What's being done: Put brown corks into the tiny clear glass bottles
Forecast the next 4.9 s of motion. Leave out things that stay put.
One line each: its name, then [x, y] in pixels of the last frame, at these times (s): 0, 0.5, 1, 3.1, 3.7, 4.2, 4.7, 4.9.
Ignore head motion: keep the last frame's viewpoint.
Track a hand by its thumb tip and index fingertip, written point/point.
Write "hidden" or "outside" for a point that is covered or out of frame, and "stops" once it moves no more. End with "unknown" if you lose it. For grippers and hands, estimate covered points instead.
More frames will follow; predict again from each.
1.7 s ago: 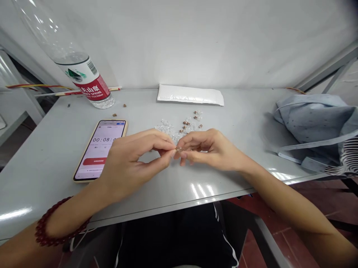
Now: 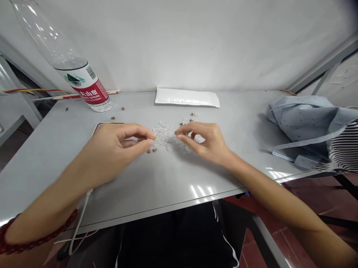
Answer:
tiny clear glass bottle: hidden hidden [200, 153] [192, 127] hidden hidden hidden hidden
tiny clear glass bottle: hidden hidden hidden [170, 148] [170, 148] [166, 150] [165, 154] [165, 155]
right hand: [181, 136]/[177, 138] [196, 132]/[194, 135] [204, 155]/[199, 156] [192, 129]/[199, 135] [176, 143]/[178, 143] [170, 150]/[168, 151] [169, 153]/[167, 157] [168, 154]/[168, 158]

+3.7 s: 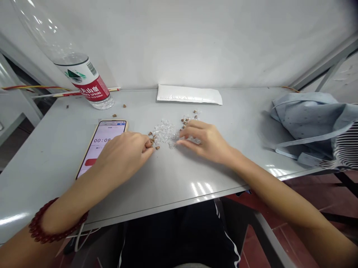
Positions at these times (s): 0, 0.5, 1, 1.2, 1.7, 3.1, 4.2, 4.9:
tiny clear glass bottle: [171, 146] [168, 148] [167, 151] [167, 153] [169, 151] [183, 126] hidden hidden
small brown cork: hidden hidden hidden hidden [167, 152] [181, 128] hidden hidden
right hand: [178, 140]/[180, 140] [172, 147]/[170, 148] [171, 151]/[169, 155] [170, 152]/[170, 155] [172, 152]/[170, 153] [184, 127]/[188, 122] [186, 142]/[181, 143] [179, 153]/[178, 149]

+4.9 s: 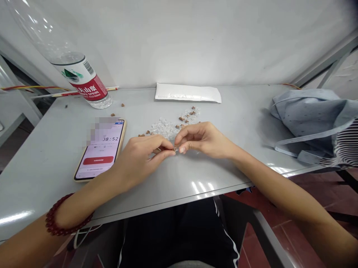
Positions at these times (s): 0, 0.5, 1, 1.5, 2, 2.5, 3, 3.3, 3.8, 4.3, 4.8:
tiny clear glass bottle: [177, 149] [185, 121] hidden hidden hidden hidden hidden hidden hidden hidden hidden
small brown cork: [175, 150] [182, 120] hidden hidden hidden hidden hidden hidden hidden hidden hidden
tiny clear glass bottle: hidden [197, 150] [197, 150] [195, 150] [177, 153] [178, 161] [178, 164] [178, 161] [192, 115] hidden hidden
left hand: [171, 150]/[172, 155] [152, 132]/[154, 136] [146, 145]/[146, 151] [152, 147]/[152, 151] [178, 155]/[166, 158] [182, 165]/[167, 169] [187, 170]/[168, 173] [186, 171]/[170, 173] [152, 139]/[153, 132] [154, 140]/[158, 136] [153, 142]/[154, 138]
right hand: [177, 151]/[176, 148] [185, 123]/[186, 122] [197, 134]/[195, 135] [199, 151]/[192, 156] [186, 156]/[180, 147] [179, 161]/[176, 157] [178, 165]/[178, 161] [177, 159]/[179, 156] [194, 117]/[190, 112] [198, 126]/[196, 125] [205, 144]/[197, 144]

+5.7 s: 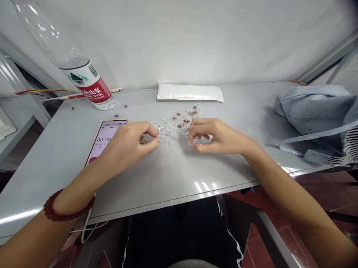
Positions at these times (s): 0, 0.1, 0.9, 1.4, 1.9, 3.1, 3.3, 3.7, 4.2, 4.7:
tiny clear glass bottle: [191, 143] [189, 142] [179, 155] [175, 144] hidden hidden hidden hidden hidden hidden
small brown cork: hidden hidden [176, 155] [171, 143] hidden hidden hidden hidden hidden hidden
tiny clear glass bottle: hidden hidden hidden hidden hidden [189, 126] [186, 123] [185, 123] [174, 140] [176, 146]
left hand: [154, 140]/[155, 141] [158, 145]/[161, 145] [176, 151]/[174, 157] [160, 134]/[157, 141] [146, 134]/[144, 133] [156, 143]/[156, 147] [161, 148]/[160, 154] [139, 138]/[143, 137] [170, 144]/[168, 144] [176, 147]/[171, 152]
right hand: [196, 146]/[193, 147] [193, 145]/[190, 146] [180, 155]/[178, 160] [176, 145]/[175, 147] [202, 115]/[194, 110] [190, 129]/[188, 127] [187, 125]/[187, 121] [185, 125]/[186, 122] [177, 141]/[172, 141] [177, 146]/[169, 149]

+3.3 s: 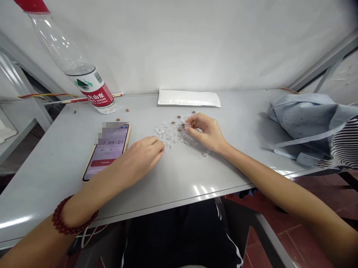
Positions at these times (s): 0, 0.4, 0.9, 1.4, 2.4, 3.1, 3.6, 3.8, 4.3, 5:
tiny clear glass bottle: [186, 127] [185, 127] [175, 143] [177, 150] hidden hidden hidden hidden hidden hidden
tiny clear glass bottle: hidden hidden hidden hidden [207, 167] [212, 162] [179, 153] [179, 153] [178, 145] hidden
left hand: [162, 151]/[160, 157] [140, 141]/[145, 141] [172, 147]/[170, 147] [177, 150]/[172, 155] [144, 134]/[145, 137] [150, 142]/[149, 148] [176, 154]/[175, 157] [178, 156]/[175, 158] [172, 149]/[166, 151] [148, 146]/[147, 152]
right hand: [187, 129]/[187, 126] [186, 129]/[186, 127] [178, 144]/[173, 144] [178, 149]/[171, 152] [191, 124]/[187, 121] [216, 165]/[215, 165] [180, 154]/[175, 153] [179, 155]/[174, 156] [183, 145]/[178, 146] [191, 141]/[188, 138]

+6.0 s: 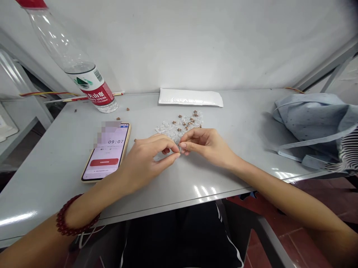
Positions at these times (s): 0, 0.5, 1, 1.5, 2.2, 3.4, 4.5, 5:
right hand: [178, 147]/[180, 146] [176, 146]/[182, 146] [178, 145]/[180, 145] [179, 143]/[181, 145] [178, 145]/[185, 145] [192, 138]/[188, 138] [186, 151]/[184, 150] [181, 155]/[180, 150]

